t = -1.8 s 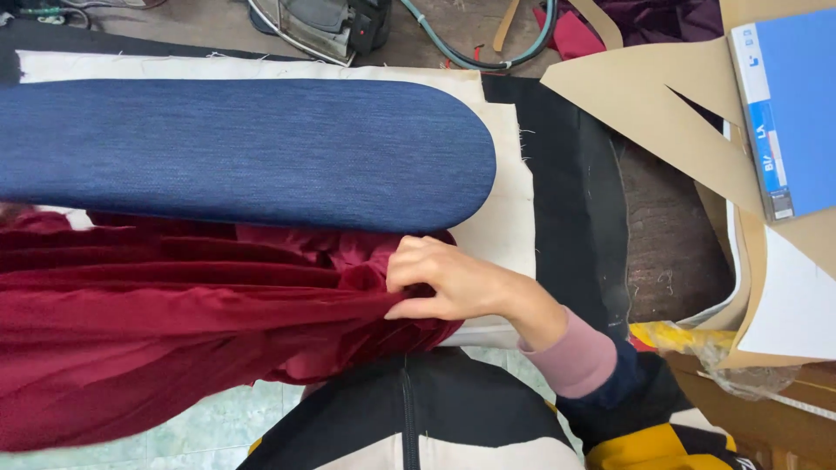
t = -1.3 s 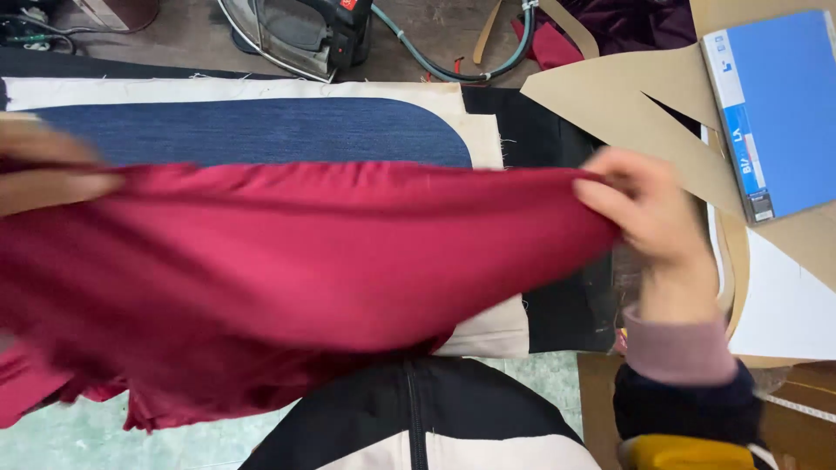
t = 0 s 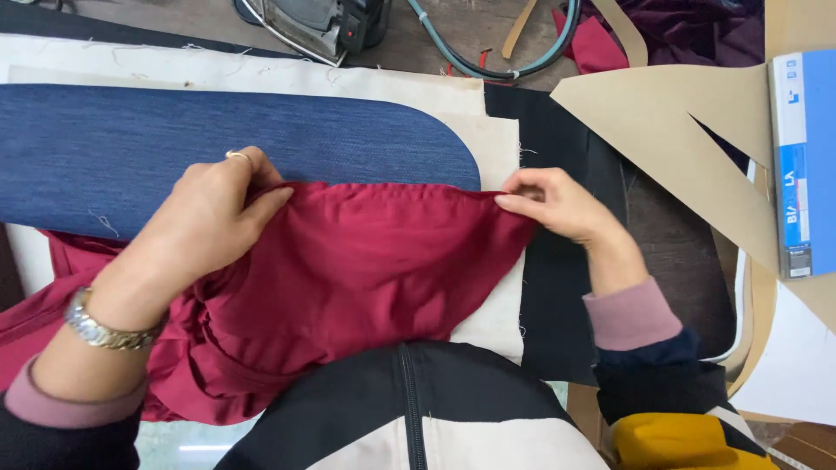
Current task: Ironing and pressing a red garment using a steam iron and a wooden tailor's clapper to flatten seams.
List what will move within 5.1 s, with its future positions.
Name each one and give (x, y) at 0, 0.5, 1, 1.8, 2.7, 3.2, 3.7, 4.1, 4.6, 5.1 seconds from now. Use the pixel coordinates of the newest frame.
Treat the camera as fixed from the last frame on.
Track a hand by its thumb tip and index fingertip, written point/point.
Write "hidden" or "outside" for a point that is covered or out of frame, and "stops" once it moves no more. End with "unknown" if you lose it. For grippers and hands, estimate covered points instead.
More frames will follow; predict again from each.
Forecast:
red garment: (313, 287) (303, 292) (307, 293) (296, 298) (306, 287) (274, 289) (236, 280) (275, 295) stops
steam iron: (317, 26) (317, 26) (317, 26) (317, 26) (317, 26) (317, 26) outside outside (545, 167) (479, 208)
left hand: (284, 195)/(272, 193) (285, 206)/(261, 200) (274, 197)/(260, 182) (309, 238)/(281, 192) (381, 281)/(331, 201) (332, 263)/(321, 227) (173, 229)/(183, 218) (217, 233)/(217, 212) (282, 210)/(243, 192) (264, 208)/(244, 209)
right hand: (498, 201)/(503, 208) (464, 213)/(482, 177) (488, 172)/(490, 169) (450, 237)/(453, 185) (441, 251)/(445, 196) (406, 32)/outside outside outside (547, 148)/(555, 166) (474, 218)/(504, 211)

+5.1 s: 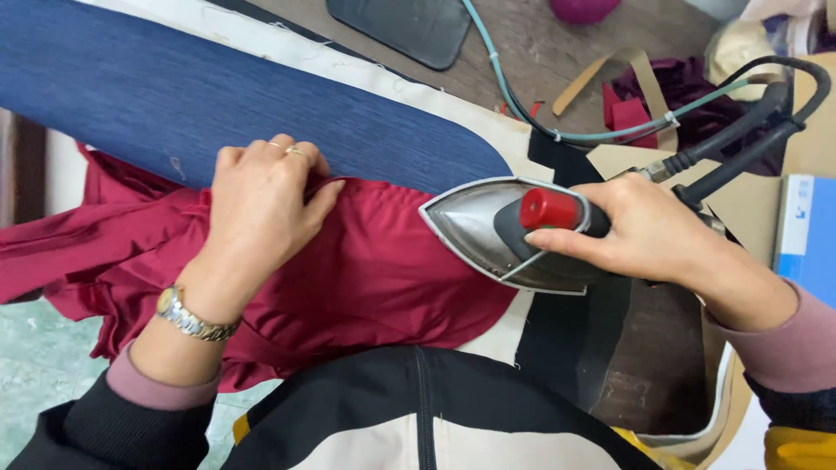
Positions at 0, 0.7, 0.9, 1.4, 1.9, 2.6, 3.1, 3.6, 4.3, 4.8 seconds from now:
steam iron: (529, 235) (472, 211) (517, 223) (632, 279) (606, 290) (483, 35) outside (391, 21) stops
wooden tailor's clapper: (20, 170) (20, 170) (20, 170) (20, 170) (20, 170) (20, 170) (3, 128) outside (263, 58) (149, 36)
left hand: (339, 184)/(319, 180) (317, 176)/(308, 182) (316, 175)/(309, 182) (319, 176)/(308, 179) (312, 177)/(303, 180) (15, 140)/outside (35, 156)/outside (84, 66)/outside (319, 104)/(326, 18) (198, 77)/outside
right hand: (534, 241)/(558, 242) (444, 217)/(528, 203) (497, 222)/(520, 215) (636, 251)/(686, 293) (614, 272)/(670, 315) outside outside outside (625, 226)/(601, 226) (374, 202)/(371, 184)

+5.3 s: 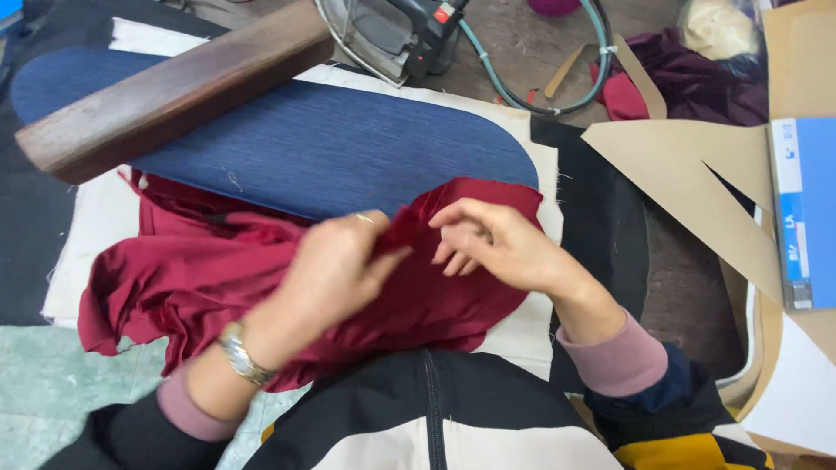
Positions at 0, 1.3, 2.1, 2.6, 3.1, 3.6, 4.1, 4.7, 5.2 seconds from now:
red garment: (353, 281) (431, 306) (454, 289) (546, 261) (402, 272) (397, 262) (410, 262) (419, 266) (420, 278)
left hand: (399, 258)/(387, 247) (471, 281)/(474, 273) (512, 271)/(491, 275) (508, 252)/(503, 273) (275, 194)/(262, 224) (325, 175)/(314, 188) (394, 169)/(383, 153) (421, 181)/(397, 171) (389, 214)/(367, 211)
right hand: (443, 233)/(430, 225) (670, 283)/(632, 266) (657, 256)/(639, 240) outside/(825, 140) (609, 210)/(590, 216) (560, 186)/(553, 183) (539, 175)/(543, 182) (572, 180)/(568, 180) (560, 202)/(565, 212)

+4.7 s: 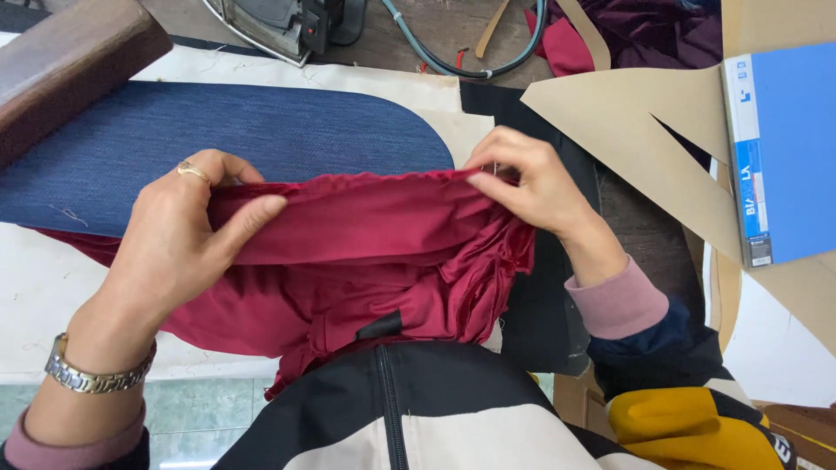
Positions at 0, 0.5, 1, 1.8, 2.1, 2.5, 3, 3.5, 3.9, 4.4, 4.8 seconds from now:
red garment: (353, 268) (356, 278) (339, 258) (332, 253) (323, 251) (331, 250) (323, 257) (331, 252) (348, 246) stops
left hand: (277, 203)/(252, 192) (237, 250)/(215, 248) (247, 180)/(230, 173) (439, 254)/(442, 181) (446, 256)/(451, 187) (376, 241)/(335, 169) (265, 190)/(247, 168) (247, 156)/(249, 145) (404, 173)/(407, 152) (414, 168)/(413, 148) (415, 166)/(409, 163)
right hand: (469, 176)/(464, 175) (457, 203)/(465, 213) (440, 163)/(455, 160) (438, 161)/(452, 161) (472, 154)/(455, 123) (439, 208)/(440, 149) (404, 219)/(397, 161) (463, 159)/(454, 137) (440, 170)/(436, 158) (439, 163)/(440, 156) (431, 166)/(429, 154)

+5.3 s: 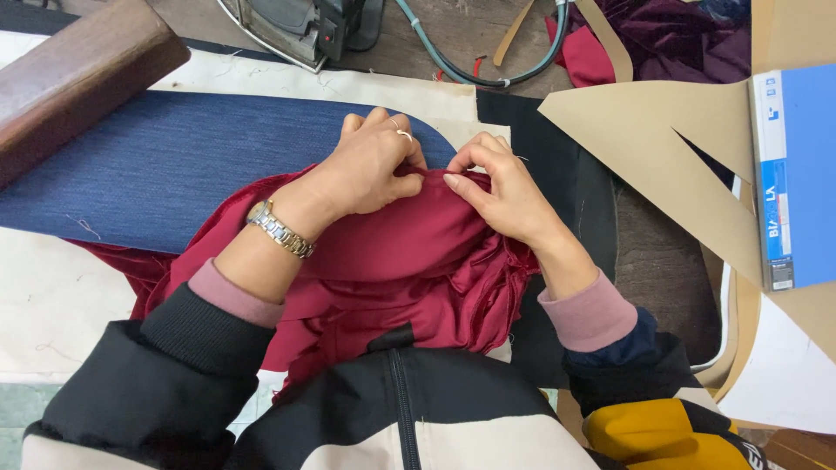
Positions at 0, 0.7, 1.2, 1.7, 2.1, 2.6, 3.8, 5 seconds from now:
left hand: (420, 184)/(409, 178) (372, 185)/(369, 176) (351, 182)/(348, 178) stops
right hand: (449, 179)/(448, 175) (414, 184)/(412, 177) (410, 180)/(407, 179) (429, 180)/(424, 182) (446, 181)/(442, 184) (476, 182)/(463, 184) (474, 188)/(470, 184) (484, 188)/(479, 183)

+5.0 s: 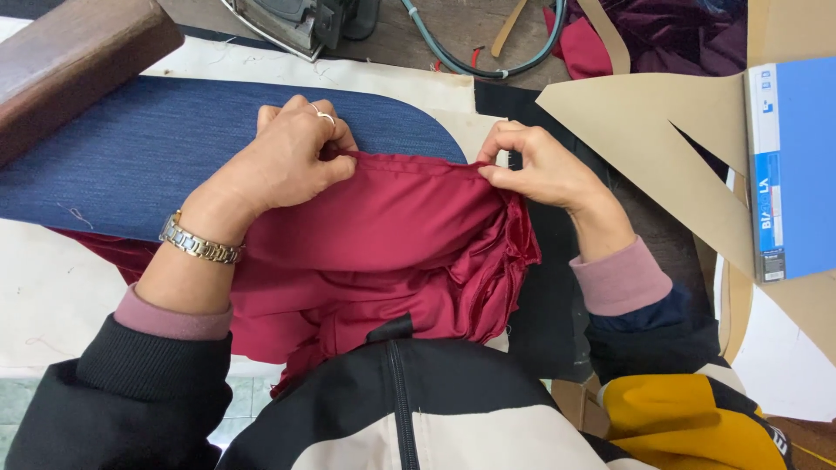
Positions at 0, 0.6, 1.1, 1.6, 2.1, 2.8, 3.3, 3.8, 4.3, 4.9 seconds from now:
red garment: (357, 256) (357, 256) (358, 257) (355, 258) (333, 273) (325, 272) (328, 272) (331, 272) (349, 260) (346, 255)
left hand: (353, 166)/(341, 166) (353, 168)/(340, 167) (352, 169)/(341, 168) (345, 161)/(346, 152) (207, 238)/(177, 231) (150, 186)/(140, 191) (276, 193)/(254, 161) (310, 177)/(320, 153) (365, 237)/(331, 162) (354, 224)/(332, 162)
right hand: (484, 176)/(478, 170) (484, 173)/(481, 169) (482, 174)/(476, 172) (506, 165)/(487, 144) (497, 196)/(477, 189) (476, 198)/(460, 195) (475, 198)/(462, 197) (466, 188)/(451, 181) (456, 224)/(475, 160) (448, 229)/(468, 160)

